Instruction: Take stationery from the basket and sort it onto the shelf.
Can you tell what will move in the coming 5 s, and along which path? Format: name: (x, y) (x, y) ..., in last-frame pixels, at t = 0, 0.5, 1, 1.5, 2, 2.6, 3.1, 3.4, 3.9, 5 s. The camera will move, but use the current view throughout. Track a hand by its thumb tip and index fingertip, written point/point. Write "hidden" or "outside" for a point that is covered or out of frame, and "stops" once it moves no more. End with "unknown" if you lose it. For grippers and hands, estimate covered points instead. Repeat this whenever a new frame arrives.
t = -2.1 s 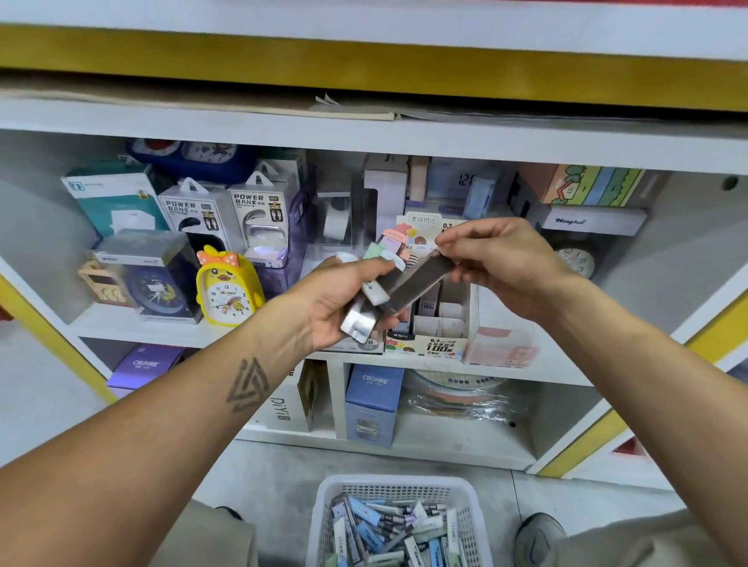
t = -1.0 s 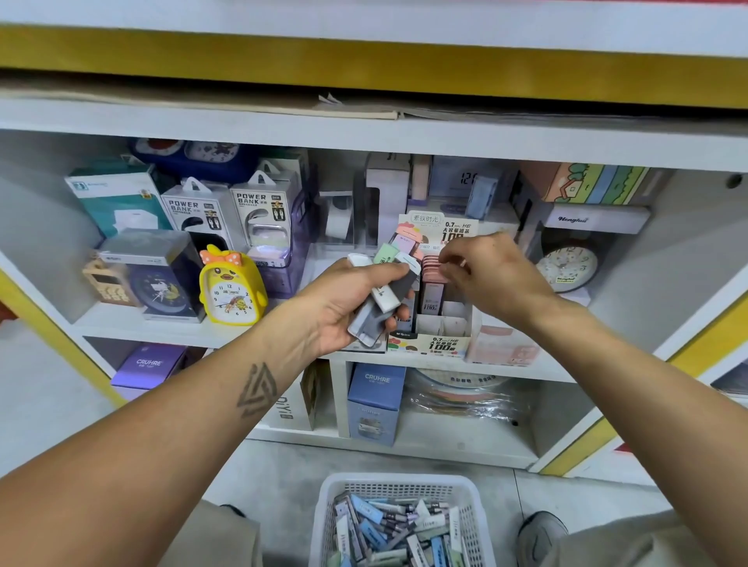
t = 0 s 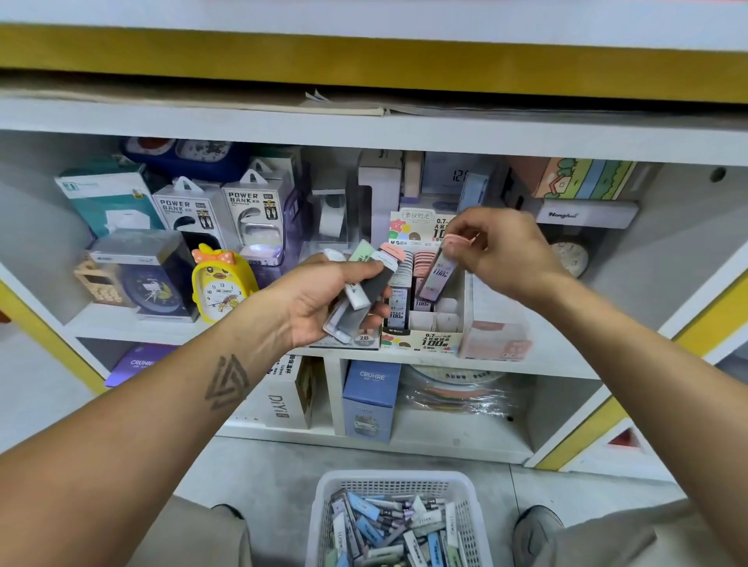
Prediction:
bunch of lead cases and erasers: (360, 292) (371, 300) (368, 307) (358, 293) (373, 295) (344, 273) (348, 255) (348, 280) hidden hidden
pink-capped pencil lead case: (439, 271) (424, 292) hidden hidden hidden hidden hidden hidden hidden hidden
pink-capped pencil lead case: (393, 253) (404, 257) (423, 258) (430, 292) (423, 304) (415, 308) stops
white-capped pencil lead case: hidden hidden hidden (362, 295) (381, 295) (401, 282) (410, 295) (398, 307) hidden (384, 313)
white eraser: (353, 290) (360, 296) (362, 298) (347, 287) (358, 293) (342, 286) (344, 255) (352, 275) (370, 286) (342, 263)
green eraser: (361, 254) (372, 259) (378, 263) (356, 252) (371, 255) (351, 250) (356, 253) (341, 284) (354, 268) (276, 258)
left hand: (383, 271)/(388, 285) (392, 278)/(400, 288) (396, 283)/(407, 289) (370, 272)/(382, 281) (388, 281)/(395, 284) (372, 267)/(380, 272) (377, 265)/(368, 281) (362, 272)/(382, 278) (369, 283)/(389, 287) (285, 275)/(289, 276)
right hand: (446, 243)/(447, 242) (433, 255)/(426, 259) (441, 240)/(436, 235) (434, 263)/(432, 258) (434, 262)/(427, 266) (438, 253)/(429, 250) (410, 255)/(432, 268) (399, 277)/(410, 274) (385, 258)/(388, 258) (359, 251)/(357, 246)

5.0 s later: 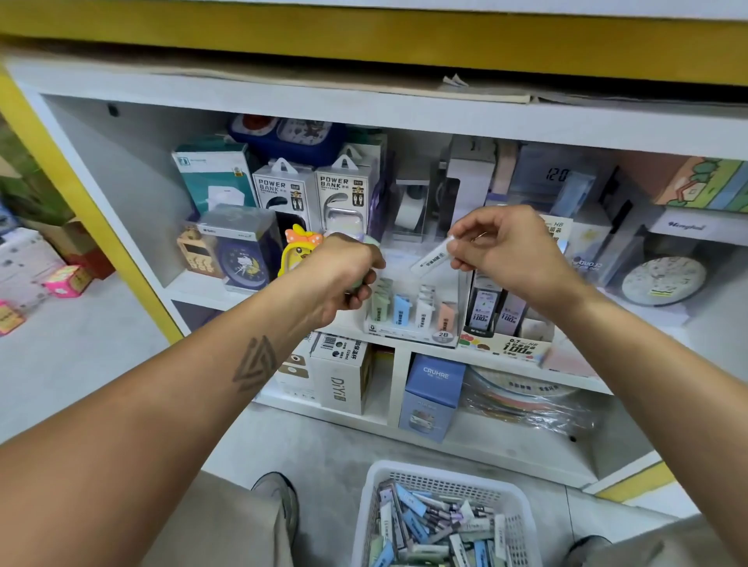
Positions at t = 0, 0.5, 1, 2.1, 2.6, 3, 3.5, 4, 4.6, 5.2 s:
white eraser: (434, 257) (429, 283) hidden hidden hidden hidden hidden hidden hidden hidden
green eraser: (369, 246) (398, 297) (397, 269) (411, 253) (385, 277) (387, 279) hidden hidden hidden hidden
left hand: (376, 263)/(380, 264) (382, 303)/(392, 309) (405, 264)/(409, 259) (361, 292)/(379, 267) (347, 315)/(381, 289) (348, 316)/(381, 289) (359, 310)/(375, 290) (442, 489)/(432, 478) outside/(421, 548) outside/(423, 562)
right hand: (453, 246)/(452, 241) (436, 271)/(429, 265) (428, 242)/(416, 242) (424, 246)/(417, 231) (393, 268)/(389, 267) (398, 269)/(392, 267) (418, 268)/(397, 265) (484, 495)/(466, 492) outside outside

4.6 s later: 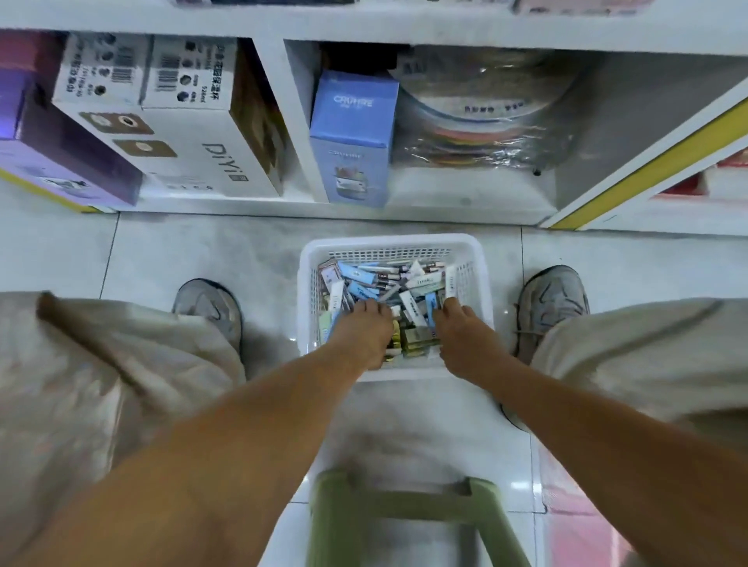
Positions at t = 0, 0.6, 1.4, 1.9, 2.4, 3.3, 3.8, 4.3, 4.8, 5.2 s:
bunch of yellow lead cases and erasers: hidden hidden (379, 286) (395, 147) outside outside outside outside outside outside
yellow-capped pencil lead case: hidden hidden (429, 304) (469, 165) outside outside outside outside stops
white eraser: hidden hidden hidden (431, 124) outside outside outside outside outside outside
left hand: (365, 352)/(374, 310) (368, 344)/(377, 320) (401, 297)/(396, 279) (460, 144)/(471, 94) outside outside outside outside outside outside
right hand: (444, 346)/(439, 318) (424, 347)/(414, 321) (415, 290)/(434, 291) (462, 73)/(449, 88) outside outside outside outside outside outside

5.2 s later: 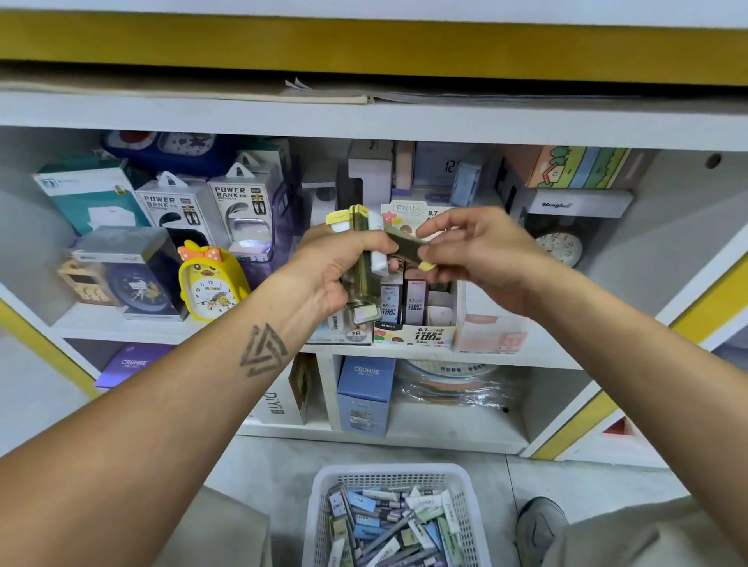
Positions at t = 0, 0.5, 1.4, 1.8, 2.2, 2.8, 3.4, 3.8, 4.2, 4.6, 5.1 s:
bunch of yellow lead cases and erasers: (361, 264) (371, 269) (380, 282) (392, 291) (377, 287) (342, 279) (309, 272) (283, 267) (287, 280) (277, 286) (297, 285)
yellow-capped pencil lead case: (409, 249) (467, 261) (440, 271) hidden hidden hidden hidden hidden hidden hidden hidden
white eraser: (378, 246) (389, 248) (399, 269) (419, 285) (419, 271) (406, 261) (389, 251) (387, 253) (347, 262) (337, 279) hidden
left hand: (402, 254)/(386, 243) (413, 259)/(401, 246) (425, 276)/(415, 261) (446, 276)/(435, 265) (417, 283)/(411, 266) (384, 265)/(378, 263) (348, 250)/(339, 252) (311, 221)/(302, 236) (302, 252)/(299, 253) (291, 257)/(292, 263) (325, 247)/(330, 259)
right hand: (421, 260)/(420, 243) (480, 235)/(472, 222) (456, 248)/(449, 246) (411, 245)/(416, 249) (428, 246)/(424, 237) (400, 272)/(380, 254) (413, 243)/(403, 230) (408, 239)/(404, 228) (358, 248)/(358, 243) (346, 267)/(342, 269) (327, 240)/(321, 243)

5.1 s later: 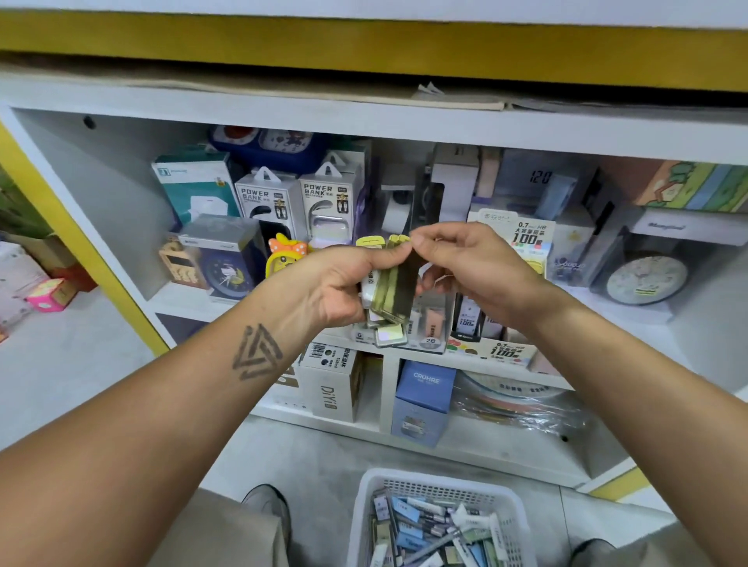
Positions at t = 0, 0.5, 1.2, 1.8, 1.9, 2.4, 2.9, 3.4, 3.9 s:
bunch of yellow lead cases and erasers: (387, 288) (452, 278) (470, 292) (489, 310) (484, 300) (455, 290) (462, 301) (487, 305) (497, 308)
yellow-capped pencil lead case: (403, 281) (541, 263) (531, 284) hidden hidden hidden hidden hidden hidden
yellow-capped pencil lead case: hidden (459, 270) (477, 285) (505, 287) (539, 279) (546, 274) (530, 286) hidden hidden
yellow-capped pencil lead case: hidden hidden hidden hidden hidden (464, 284) (469, 295) (494, 298) (505, 300)
white eraser: hidden hidden hidden hidden (474, 293) (447, 288) (453, 299) (471, 305) (479, 306)
left hand: (419, 252)/(422, 265) (480, 240)/(480, 253) (494, 264)/(495, 272) (526, 258)/(529, 275) (518, 256)/(520, 269) (488, 251)/(491, 264) (497, 262)/(496, 274) (522, 273)/(532, 286) (533, 277)/(544, 285)
right hand: (420, 245)/(412, 247) (562, 234)/(573, 219) (541, 261)/(537, 254) (533, 258)/(537, 252) (560, 248)/(567, 238) (560, 256)/(558, 258) (542, 270)/(540, 262) (513, 254)/(503, 271) (545, 265)/(541, 255)

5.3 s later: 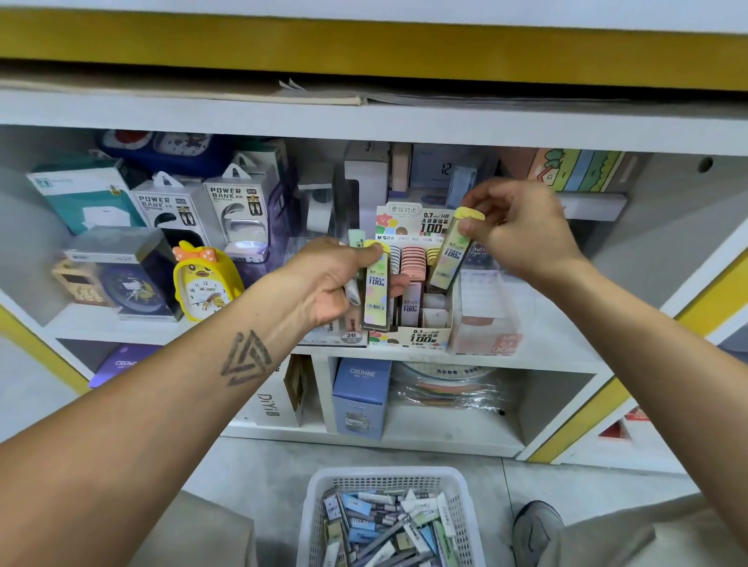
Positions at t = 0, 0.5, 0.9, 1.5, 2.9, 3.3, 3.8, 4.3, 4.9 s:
bunch of yellow lead cases and erasers: (369, 283) (385, 290) (378, 284) (362, 269) hidden hidden hidden hidden hidden
yellow-capped pencil lead case: (453, 250) (436, 281) hidden hidden hidden hidden hidden hidden hidden
yellow-capped pencil lead case: (376, 286) (392, 292) (407, 286) (437, 274) hidden (429, 284) (429, 284) hidden hidden
green eraser: (356, 241) (376, 243) (392, 240) (376, 245) (308, 255) (289, 279) (284, 279) hidden hidden
white eraser: (352, 290) (363, 294) (377, 289) (349, 290) (214, 297) (211, 297) (236, 284) (286, 248) (308, 244)
left hand: (384, 256)/(385, 261) (405, 263)/(408, 268) (407, 249)/(413, 264) (388, 239)/(397, 253) (236, 275)/(232, 269) (231, 282)/(224, 264) (232, 267)/(236, 257) (268, 249)/(261, 238) (284, 250)/(285, 244)
right hand: (461, 226)/(460, 215) (445, 246)/(440, 247) (426, 246)/(424, 239) (444, 249)/(443, 243) (330, 244)/(331, 233) (304, 263)/(301, 258) (289, 261)/(274, 253) (313, 242)/(306, 228) (334, 243)/(330, 238)

